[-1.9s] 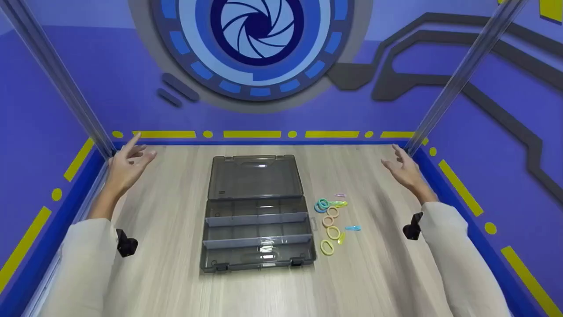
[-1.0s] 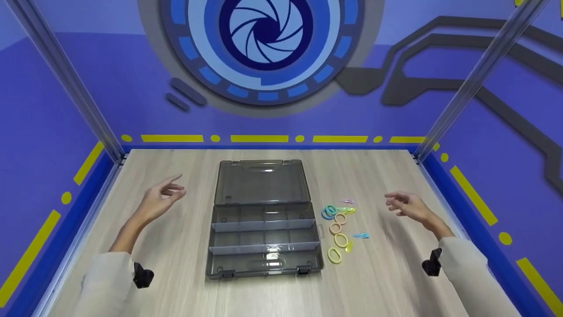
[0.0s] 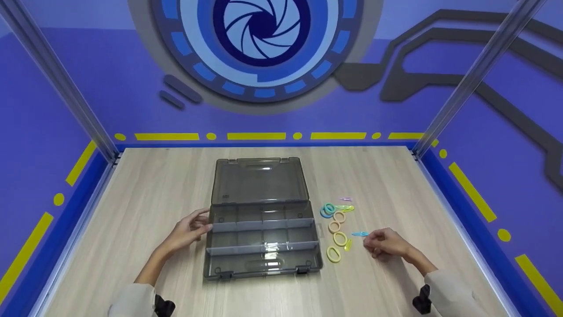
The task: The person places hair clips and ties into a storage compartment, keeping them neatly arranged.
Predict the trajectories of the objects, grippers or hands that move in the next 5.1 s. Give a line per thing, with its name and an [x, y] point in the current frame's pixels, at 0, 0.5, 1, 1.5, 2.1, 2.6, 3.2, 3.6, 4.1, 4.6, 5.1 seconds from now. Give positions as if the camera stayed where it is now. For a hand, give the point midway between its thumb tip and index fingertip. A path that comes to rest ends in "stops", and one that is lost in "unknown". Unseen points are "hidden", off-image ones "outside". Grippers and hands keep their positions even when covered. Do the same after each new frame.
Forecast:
blue hair clip: [360, 234] [357, 229] [355, 230] [354, 230] [358, 228] [328, 218] [281, 223] [252, 228] [231, 240] [226, 243] [227, 244]
right hand: [368, 246] [363, 233] [360, 235] [360, 233] [363, 231] [334, 224] [287, 225] [259, 232] [238, 242] stops

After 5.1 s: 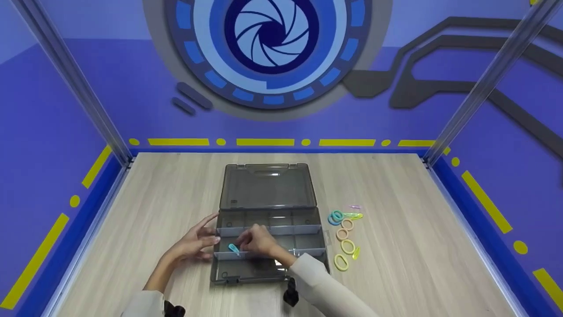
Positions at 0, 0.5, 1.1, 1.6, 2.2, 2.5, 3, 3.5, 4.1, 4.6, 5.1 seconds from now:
yellow hair clip: [356, 253] [356, 253] [356, 253] [356, 253] [356, 253] [354, 255] [360, 258] [364, 252] [342, 229] [323, 228] [294, 233]
right hand: [245, 248] [272, 233] [326, 224] [352, 233] [357, 250] [359, 254] [364, 258] [368, 255] [348, 235] [330, 232] [301, 237]

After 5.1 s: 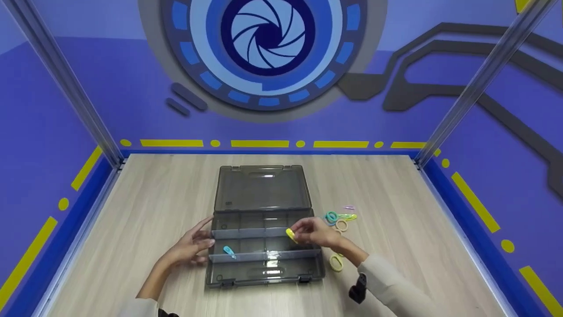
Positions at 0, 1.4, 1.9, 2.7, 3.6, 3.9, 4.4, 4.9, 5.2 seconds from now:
yellow hair clip: [290, 234] [247, 248] stops
right hand: [297, 239] [256, 252] [257, 250] [257, 247] [335, 223] [366, 222] [363, 223] [358, 212] [356, 211]

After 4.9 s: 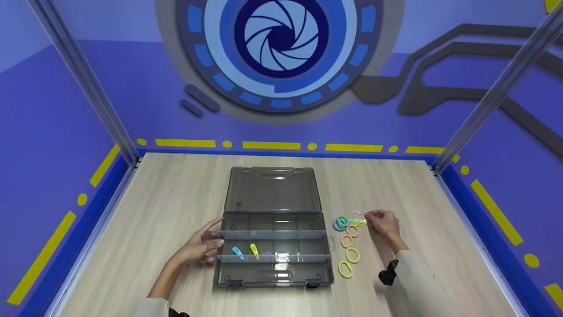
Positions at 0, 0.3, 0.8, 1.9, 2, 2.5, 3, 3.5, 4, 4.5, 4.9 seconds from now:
pink hair clip: [360, 213] [358, 212] [355, 212] [380, 224] [381, 224] [374, 213] [338, 214] [303, 228] [283, 237] [275, 245] [274, 245]
right hand: [369, 218] [367, 217] [362, 215] [385, 224] [385, 224] [377, 217] [340, 218] [305, 232] [287, 241] [279, 249] [279, 250]

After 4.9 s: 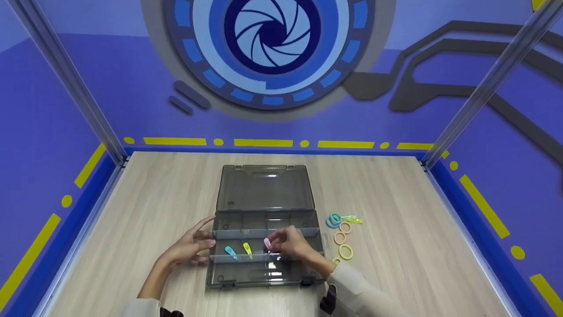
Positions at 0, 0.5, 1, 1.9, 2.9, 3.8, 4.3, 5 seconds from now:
right hand: [273, 248] [271, 250] [272, 250] [295, 234] [359, 224] [361, 224] [363, 225] [366, 228]

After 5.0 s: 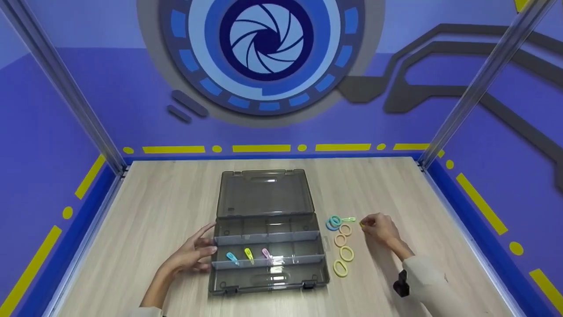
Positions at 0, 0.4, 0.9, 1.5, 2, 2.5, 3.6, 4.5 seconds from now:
yellow hair clip: [362, 225] [363, 228] [354, 226] [332, 229] [312, 236] [297, 244] [283, 250] [282, 250]
right hand: [365, 229] [369, 232] [360, 232] [337, 234] [317, 238] [302, 246] [292, 252] [291, 252]

